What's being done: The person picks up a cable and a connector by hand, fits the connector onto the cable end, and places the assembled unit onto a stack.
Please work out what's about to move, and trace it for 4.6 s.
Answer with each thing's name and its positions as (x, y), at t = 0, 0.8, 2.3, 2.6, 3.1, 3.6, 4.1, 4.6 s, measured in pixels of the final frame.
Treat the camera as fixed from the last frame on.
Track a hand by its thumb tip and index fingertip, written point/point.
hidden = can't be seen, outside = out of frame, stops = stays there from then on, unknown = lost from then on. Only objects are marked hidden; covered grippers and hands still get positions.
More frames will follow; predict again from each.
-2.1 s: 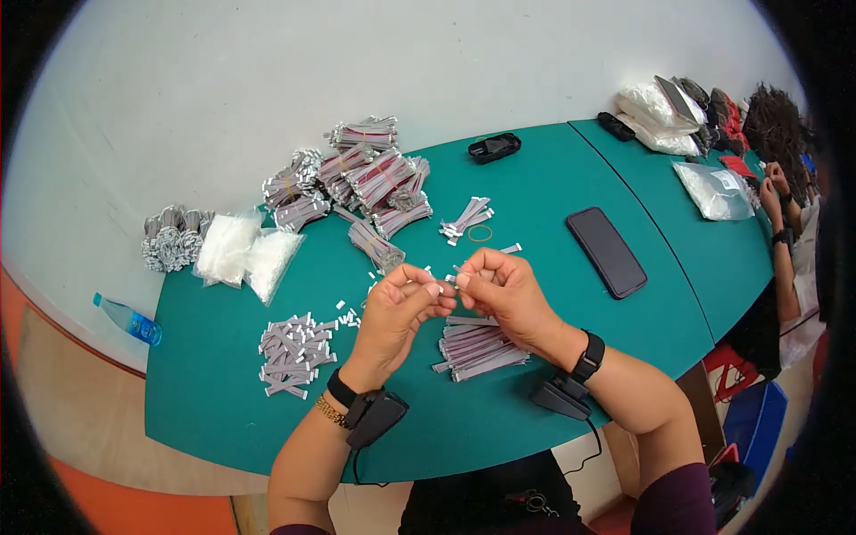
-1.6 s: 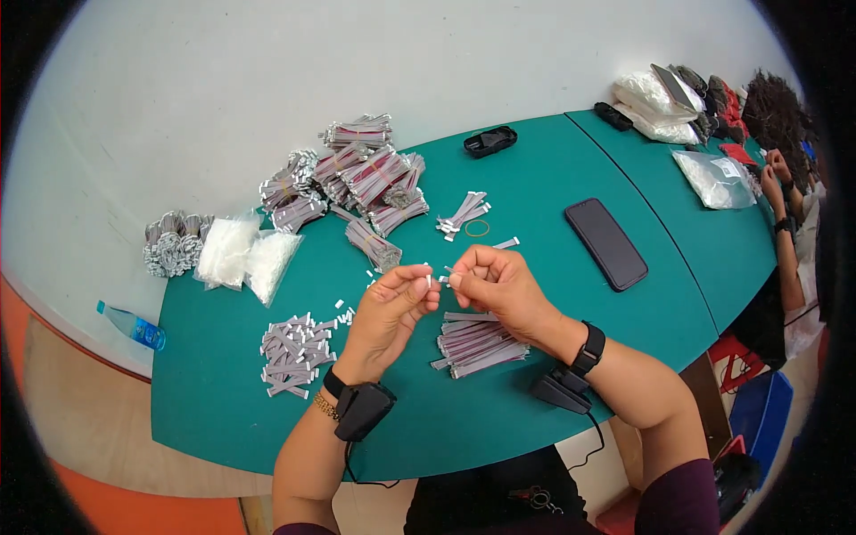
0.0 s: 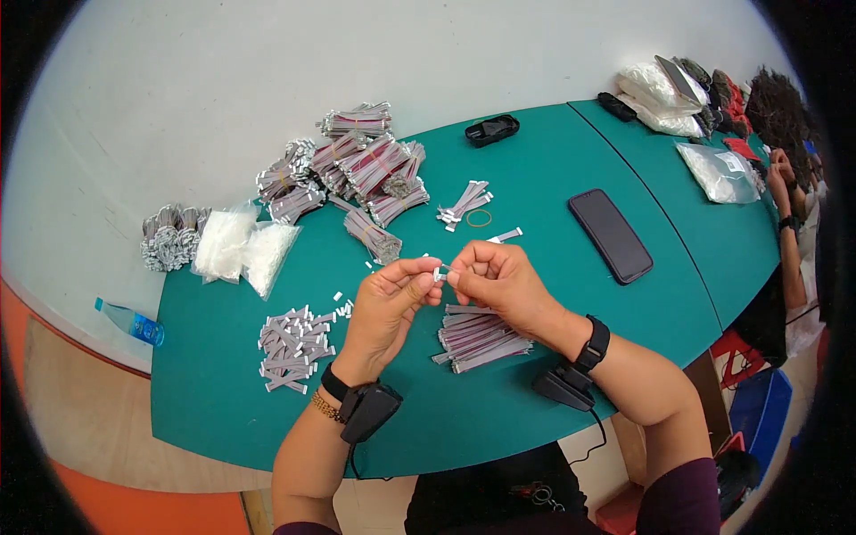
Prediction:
grey ribbon cable: (459, 273) (459, 274) (473, 282) stops
right hand: (450, 278)/(454, 280) (450, 277)/(457, 281) (450, 282)/(461, 285) (451, 283)/(461, 286) (449, 285)/(460, 289) (449, 286)/(457, 287) (448, 291)/(459, 295) (451, 295)/(459, 294)

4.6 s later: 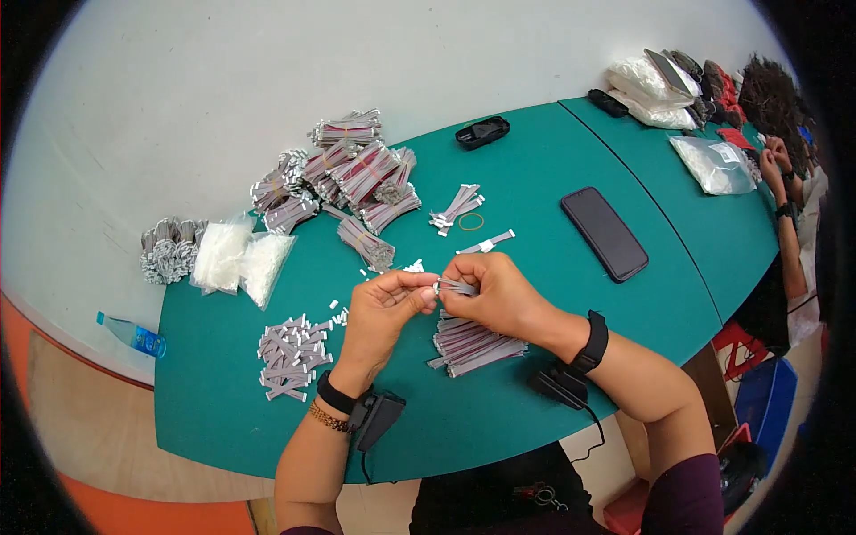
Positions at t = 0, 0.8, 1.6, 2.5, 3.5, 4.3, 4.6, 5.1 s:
grey ribbon cable: (463, 288) (457, 283) (456, 283) (453, 275) (464, 284) (450, 278) (448, 280) (445, 286)
right hand: (444, 300)/(452, 299) (440, 290)/(451, 299) (438, 291)/(446, 299) (441, 281)/(449, 290) (443, 288)/(450, 285) (439, 282)/(447, 290) (440, 287)/(444, 294) (438, 292)/(442, 299)

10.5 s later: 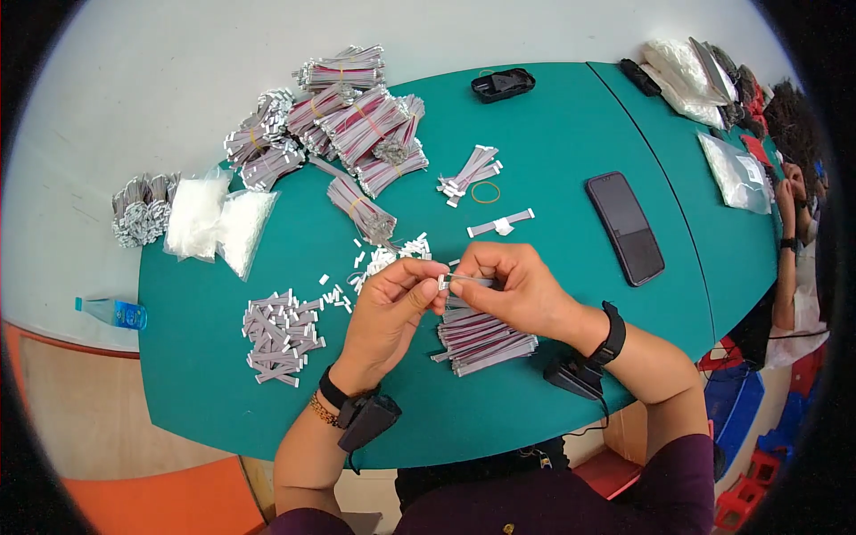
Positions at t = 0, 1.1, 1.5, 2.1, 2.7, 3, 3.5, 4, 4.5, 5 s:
grey ribbon cable: (475, 281) (473, 284) (470, 281) (467, 281) (457, 274) (452, 282) (450, 287) (451, 285) (452, 283) (457, 294)
left hand: (432, 285)/(444, 272) (438, 289)/(445, 275) (441, 291)/(445, 276) (442, 293)/(445, 274) (439, 285)/(440, 271) (440, 283)/(439, 277) (436, 282)/(436, 279) (438, 282)/(439, 276) (437, 280)/(438, 274) (433, 276)/(439, 288)

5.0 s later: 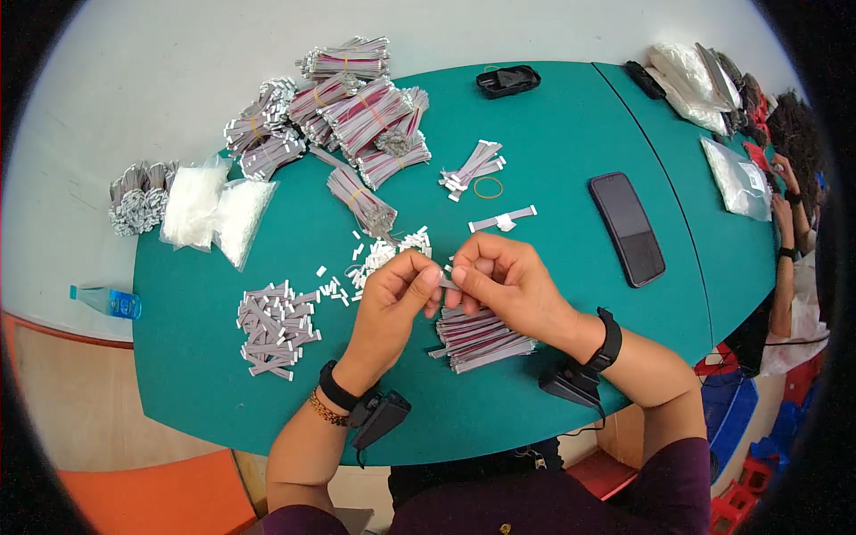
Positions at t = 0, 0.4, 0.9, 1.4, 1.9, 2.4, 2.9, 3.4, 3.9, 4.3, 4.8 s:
grey ribbon cable: (457, 289) (461, 303) (461, 304) (457, 295) (458, 296) (458, 297) (457, 296) (453, 294) (454, 294) (454, 287) (432, 266)
small white connector: (440, 277) (439, 285) (439, 285) (439, 284) (441, 285) (441, 287) (446, 287) (437, 285) (442, 286) (442, 280) (397, 256)
left hand: (433, 270)/(439, 283) (431, 268)/(434, 291) (432, 269)/(434, 291) (431, 270)/(430, 293) (438, 278)/(432, 295) (436, 276)/(433, 296) (445, 282)/(438, 298) (433, 275)/(424, 295) (442, 280)/(431, 297) (437, 273)/(432, 289) (396, 246)/(391, 260)
right hand: (457, 273)/(458, 279) (451, 285)/(454, 293) (451, 285)/(455, 292) (452, 285)/(456, 292) (451, 289)/(459, 296) (451, 291)/(460, 295) (450, 293)/(460, 297) (449, 288)/(455, 297) (449, 292)/(455, 301) (450, 283)/(458, 291) (464, 275)/(471, 283)

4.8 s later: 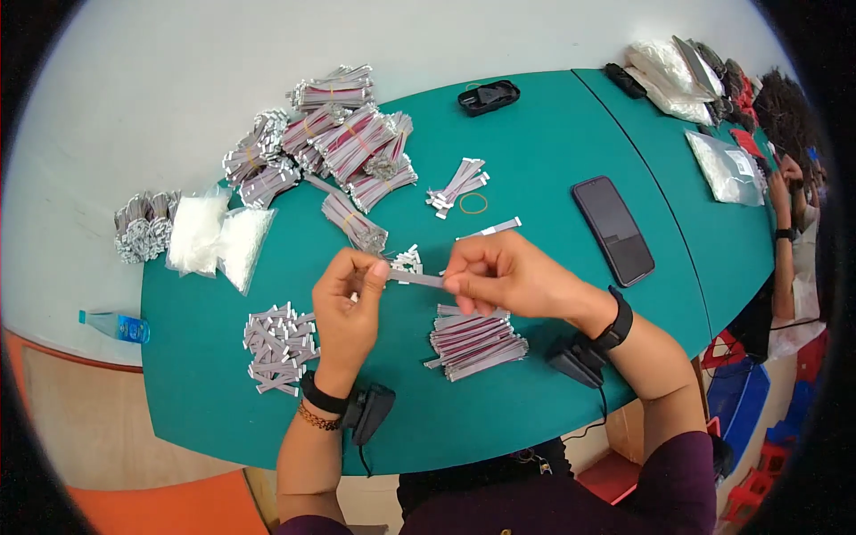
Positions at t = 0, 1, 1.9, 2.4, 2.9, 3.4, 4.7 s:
grey ribbon cable: hidden (459, 308) (449, 291) (455, 285) (456, 276) (450, 285) (451, 292)
small white connector: hidden hidden (362, 316) (378, 290) (419, 268) (424, 278) (431, 279)
left hand: (384, 263)/(382, 276) (237, 339)/(237, 340) (356, 322)/(353, 317) (374, 298)/(369, 292) (417, 273)/(419, 260) (427, 280)/(428, 271) (426, 281)/(427, 277)
right hand: (448, 286)/(456, 294) (469, 313)/(476, 302) (449, 290)/(436, 290) (441, 277)/(440, 284) (446, 267)/(441, 272) (444, 275)/(441, 284) (438, 283)/(438, 291)

